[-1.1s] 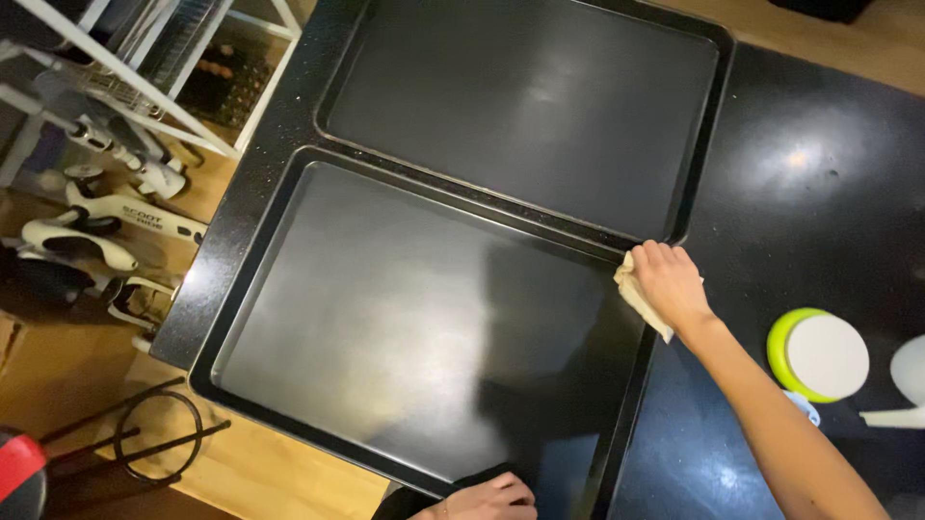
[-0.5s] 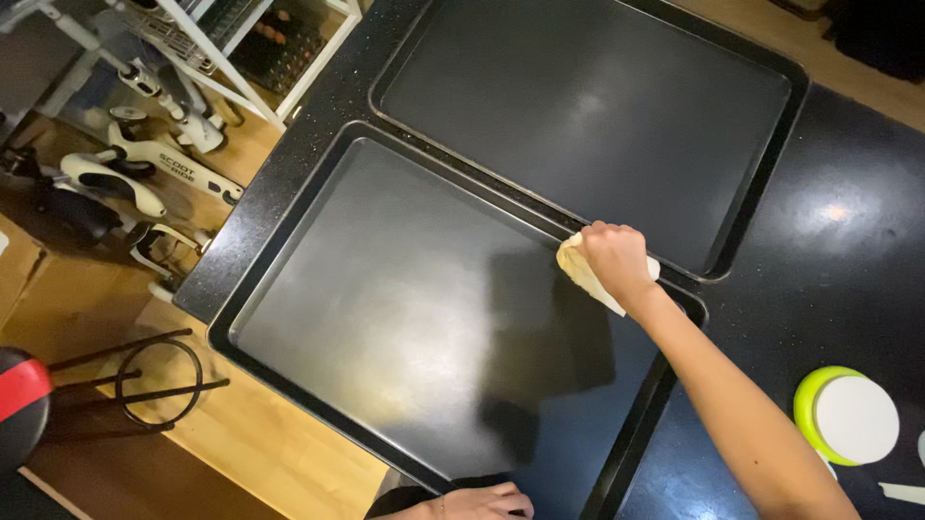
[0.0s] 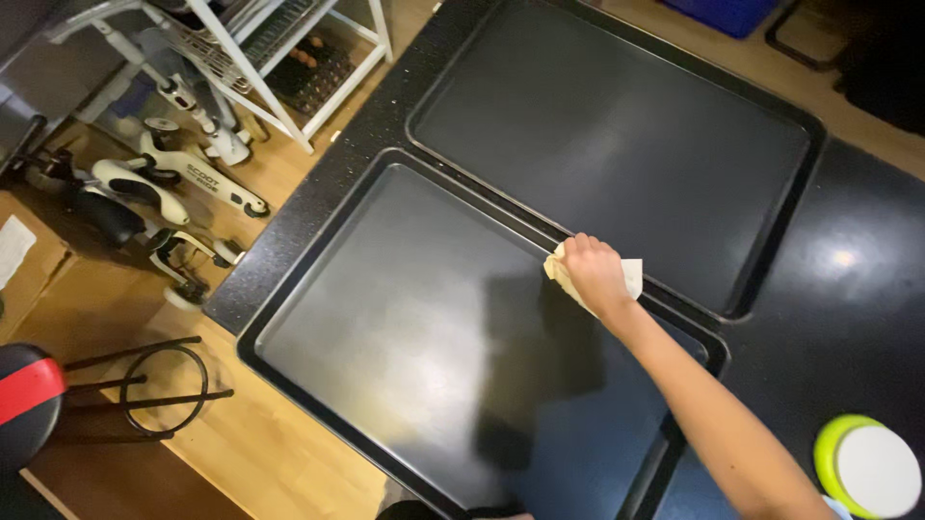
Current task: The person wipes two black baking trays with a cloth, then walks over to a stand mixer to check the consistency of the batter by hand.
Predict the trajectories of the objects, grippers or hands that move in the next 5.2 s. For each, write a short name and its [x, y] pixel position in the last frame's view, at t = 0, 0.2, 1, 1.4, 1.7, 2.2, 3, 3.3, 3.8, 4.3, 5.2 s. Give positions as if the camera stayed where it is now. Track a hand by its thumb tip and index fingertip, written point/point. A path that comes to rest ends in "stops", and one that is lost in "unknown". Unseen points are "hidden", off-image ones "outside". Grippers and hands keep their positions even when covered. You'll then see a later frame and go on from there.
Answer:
crumpled off-white wiping cloth: [578, 277] [552, 254] [464, 176] [393, 163] [397, 171] [325, 239] [375, 193] [314, 309] outside outside hidden
right hand: [563, 261]/[574, 256] [536, 241]/[537, 232] [417, 162]/[417, 164] [382, 160]/[388, 148] [382, 165]/[388, 166] [316, 248]/[313, 229] [368, 206]/[362, 192] [275, 324]/[278, 311] outside outside outside

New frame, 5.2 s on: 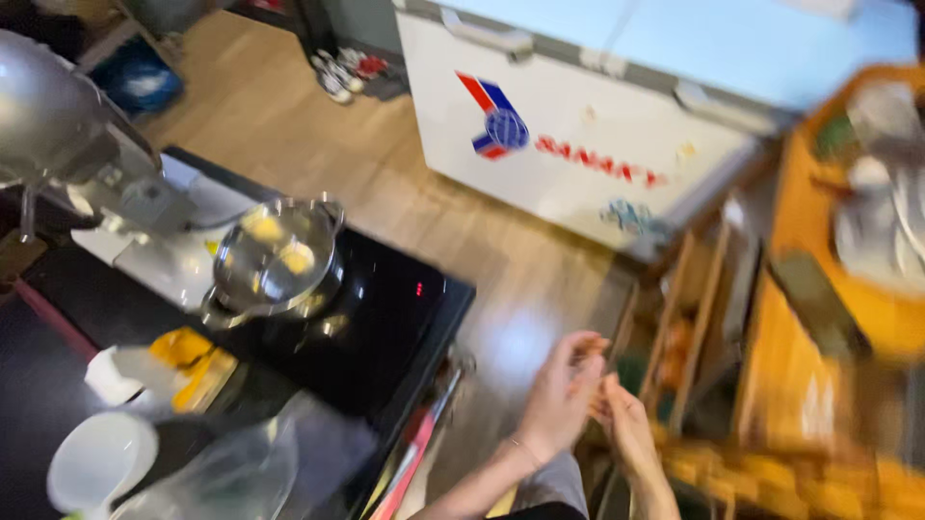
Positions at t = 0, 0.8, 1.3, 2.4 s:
left hand: [600, 365]/[598, 342] [382, 121]/[384, 121] outside outside
right hand: [615, 382]/[586, 383] [483, 31]/[474, 48] outside/[281, 5] [60, 292]/[85, 298]

